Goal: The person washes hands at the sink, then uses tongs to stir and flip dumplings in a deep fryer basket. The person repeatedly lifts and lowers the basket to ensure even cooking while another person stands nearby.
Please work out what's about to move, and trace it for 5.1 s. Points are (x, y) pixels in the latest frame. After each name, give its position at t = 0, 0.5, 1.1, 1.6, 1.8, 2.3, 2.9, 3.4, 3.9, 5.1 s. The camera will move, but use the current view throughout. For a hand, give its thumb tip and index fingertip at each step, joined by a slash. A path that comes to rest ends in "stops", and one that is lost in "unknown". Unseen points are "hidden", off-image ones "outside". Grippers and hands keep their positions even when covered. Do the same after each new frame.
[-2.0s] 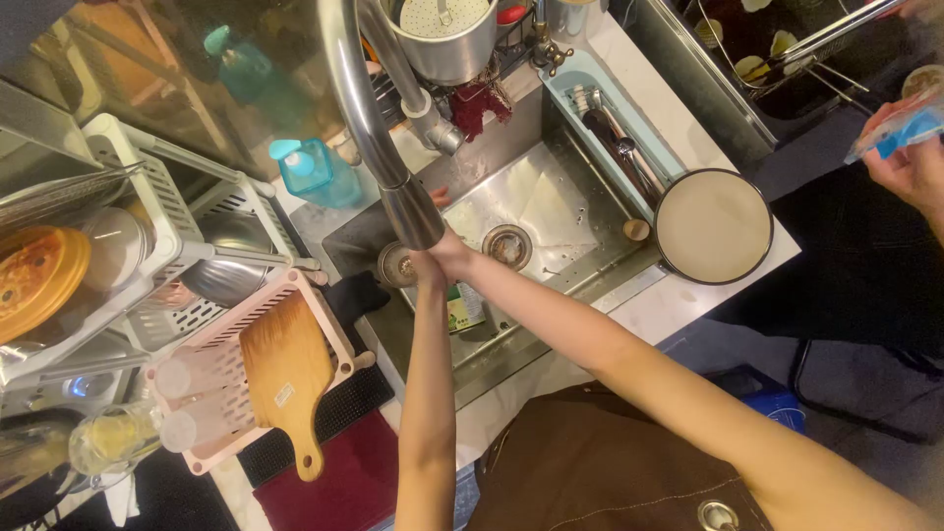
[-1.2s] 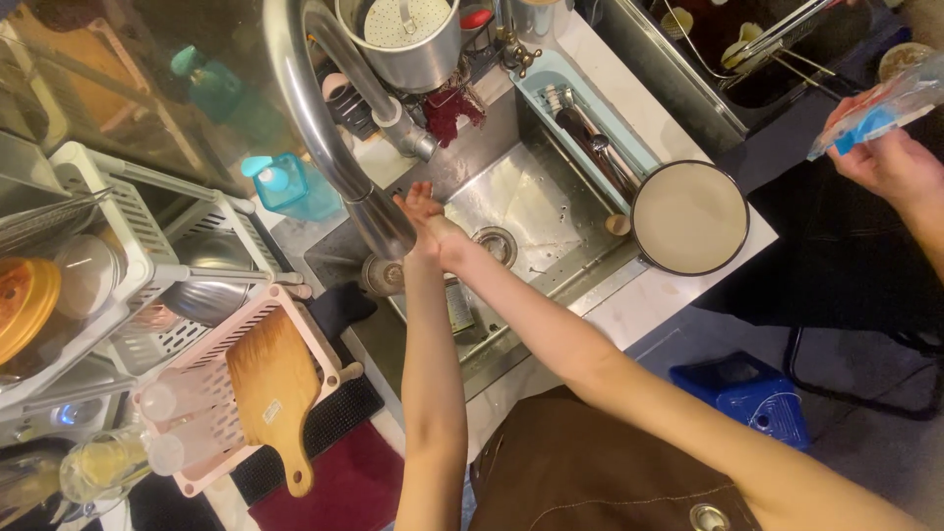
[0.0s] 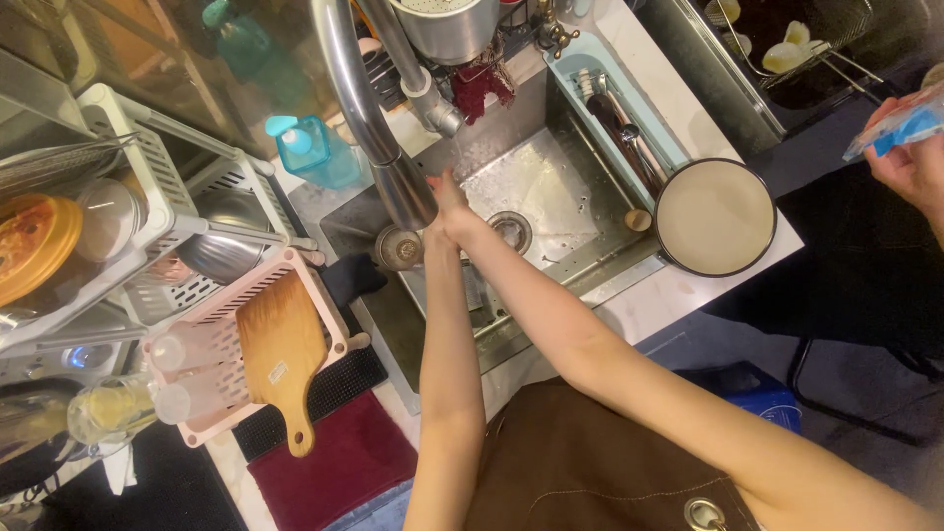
left hand: (433, 176)/(432, 174) (432, 168)/(445, 166) (438, 174)/(451, 171) (435, 200)/(438, 191) (430, 199)/(432, 193) (424, 289)/(414, 275) (488, 438)/(491, 426) (498, 473)/(499, 459) (592, 412)/(580, 400) (728, 188)/(725, 124)
right hand: (455, 165)/(437, 173) (447, 209)/(446, 197) (443, 171)/(438, 183) (451, 112)/(455, 94) (444, 114)/(450, 93) (448, 273)/(430, 272) (542, 392)/(538, 380) (610, 471)/(618, 449) (704, 436)/(716, 417) outside

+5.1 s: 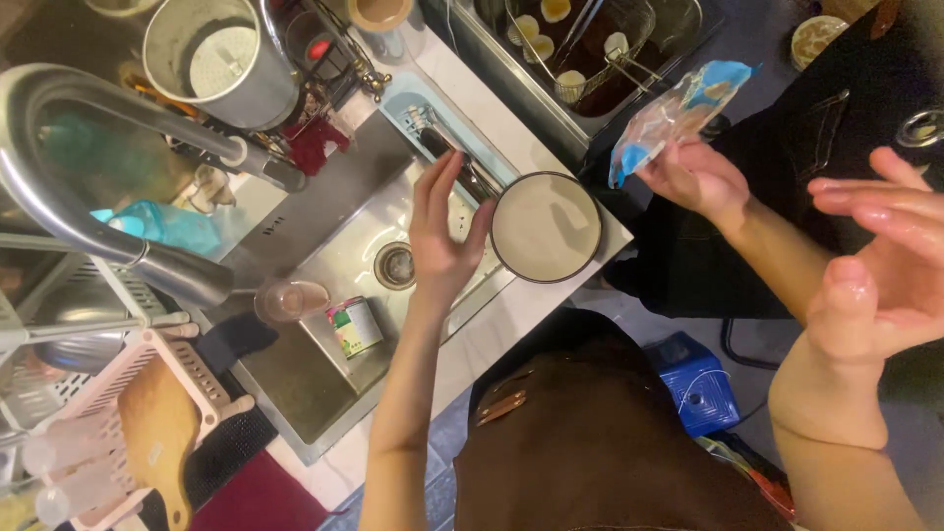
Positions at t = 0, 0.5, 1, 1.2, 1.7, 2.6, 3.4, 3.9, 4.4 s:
metal tongs with red grips: (578, 32) outside outside outside (619, 60) (605, 77) (551, 44) (538, 28) (594, 12)
round white dumpling: hidden hidden hidden hidden hidden hidden (613, 26) outside outside
left hand: (488, 206)/(455, 158) (583, 10)/outside outside outside (600, 105)/(621, 65) (592, 121)/(610, 122) (533, 61)/(534, 42) (522, 41)/(522, 33) (557, 77)/(533, 53)
right hand: (834, 261)/(859, 210) (765, 154)/(784, 113) (853, 122)/(865, 89) (790, 142)/(795, 114) (650, 79)/(598, 108) (621, 181)/(600, 205) (645, 220)/(624, 233) (642, 206)/(620, 216) (915, 112)/(911, 111)

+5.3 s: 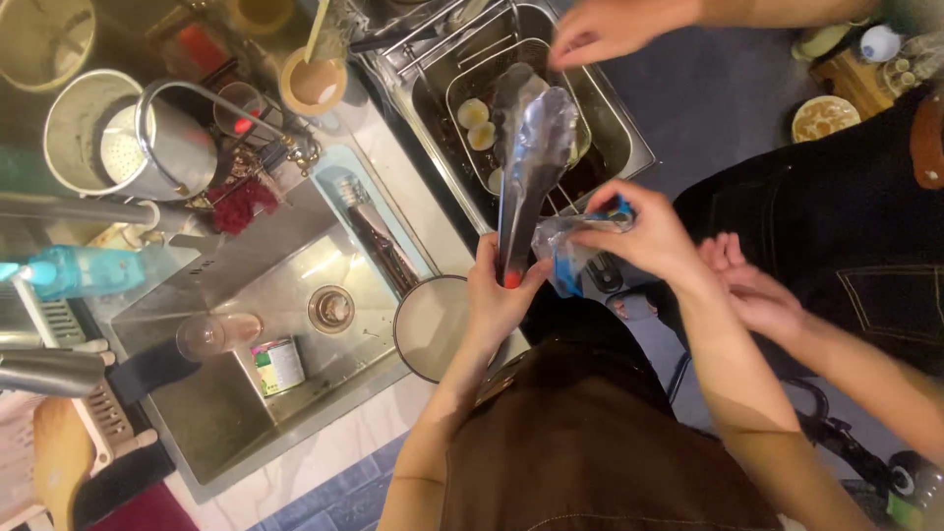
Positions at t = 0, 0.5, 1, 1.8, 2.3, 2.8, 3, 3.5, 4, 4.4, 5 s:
metal tongs with red grips: (524, 184) (509, 195) (466, 204) (474, 202) (478, 197) (485, 202) (450, 212) (331, 259) (433, 207) (460, 186) (507, 217)
clear and blue plastic bag: (578, 239) (589, 212) (546, 115) (636, 162) (661, 251) (643, 266) (573, 260) (290, 292) (331, 286) stops
left hand: (548, 265)/(520, 248) (552, 245)/(536, 247) (505, 261)/(481, 234) (498, 263)/(480, 252) (499, 260)/(484, 247) (498, 268)/(485, 245) (460, 285)/(445, 260) (386, 329)/(364, 307) (445, 280)/(431, 266) (467, 260)/(460, 245) (489, 223)/(531, 214)
right hand: (578, 240)/(592, 213) (637, 209)/(576, 206) (558, 101)/(573, 90) (667, 156)/(650, 153) (685, 250)/(657, 245) (661, 261)/(644, 254) (601, 258)/(589, 244) (378, 331)/(378, 312) (569, 313)/(550, 300) (610, 278)/(591, 267) (524, 331)/(517, 341)

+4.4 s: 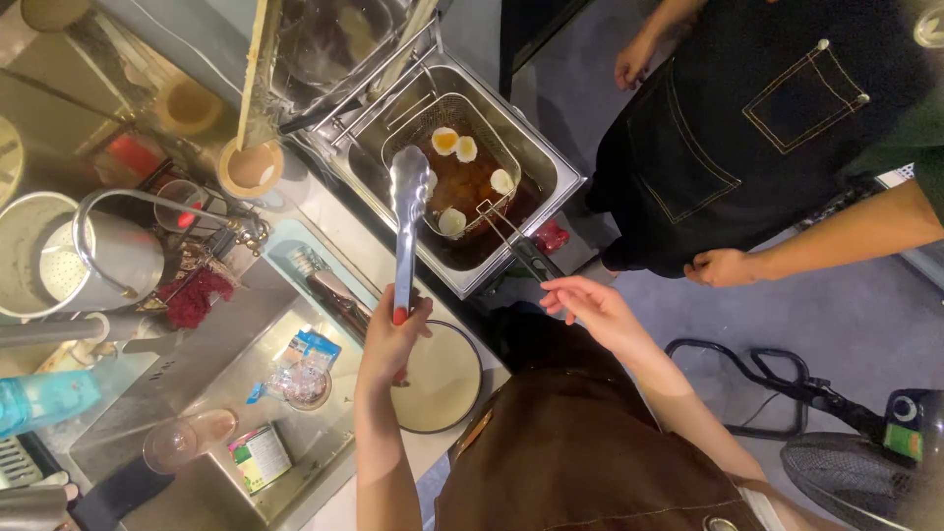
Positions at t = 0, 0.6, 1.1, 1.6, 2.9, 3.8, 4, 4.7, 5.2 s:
metal tongs with red grips: (406, 236) (457, 256) (432, 198) (416, 166) (434, 186) (424, 180) (407, 169) (427, 165) (400, 169)
round white dumpling: (466, 149) (466, 149) (466, 149) (466, 149) (476, 157) (466, 131) (447, 129) (466, 129) (453, 130)
left hand: (427, 305)/(418, 292) (440, 266)/(479, 249) (447, 228)/(393, 196) (409, 167)/(402, 158) (448, 208)/(425, 192) (436, 192)/(409, 191) (426, 185)/(398, 192) (423, 171)/(416, 162) (424, 176)/(395, 178)
right hand: (565, 294)/(546, 287) (498, 363)/(494, 374) (557, 280)/(553, 268) (528, 281)/(531, 251) (535, 270)/(532, 248) stops

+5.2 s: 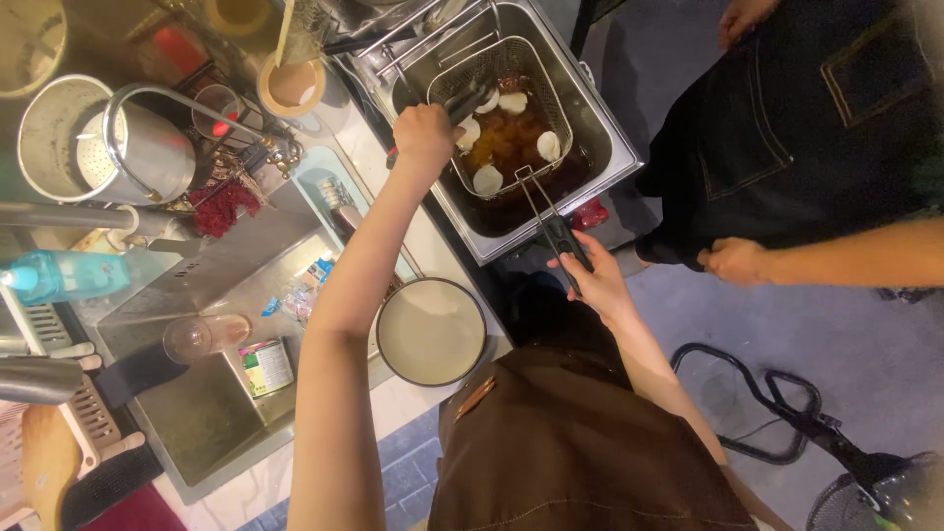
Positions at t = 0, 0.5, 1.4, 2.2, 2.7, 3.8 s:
metal tongs with red grips: (443, 122) (445, 119) (436, 128) (463, 134) (462, 131) (457, 147)
white dumpling with yellow center: (487, 100) (483, 97) (496, 121) stops
round white dumpling: (468, 134) (468, 134) (468, 134) (533, 104) (516, 118) (534, 139)
left hand: (466, 134)/(436, 131) (461, 130)/(443, 116) (432, 138)/(429, 132) (468, 152)/(449, 136) (462, 152)/(453, 144) (466, 162)/(449, 152)

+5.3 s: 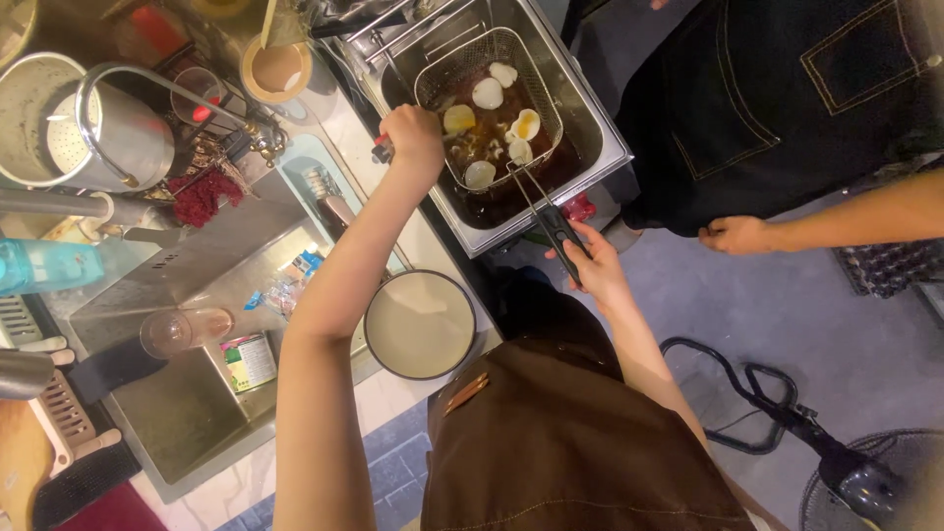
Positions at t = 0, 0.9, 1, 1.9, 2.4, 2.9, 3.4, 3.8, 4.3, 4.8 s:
metal tongs with red grips: (420, 137) (425, 120) (425, 117) (397, 128) (426, 123) (423, 134) (404, 114) (415, 119) (405, 148) (445, 152)
round white dumpling: (459, 118) (464, 95) (464, 94) (446, 100) stops
round white dumpling: (479, 174) (479, 174) (479, 174) (479, 174) (479, 138) (479, 119) (478, 100) (477, 85) stops
left hand: (415, 142)/(414, 135) (418, 138)/(420, 134) (412, 127)/(412, 122) (425, 154)/(409, 140) (428, 116)/(432, 113) (419, 134)/(419, 135) (430, 131)/(401, 116) (419, 116)/(417, 119) (418, 166)/(393, 153) (439, 156)/(440, 158)

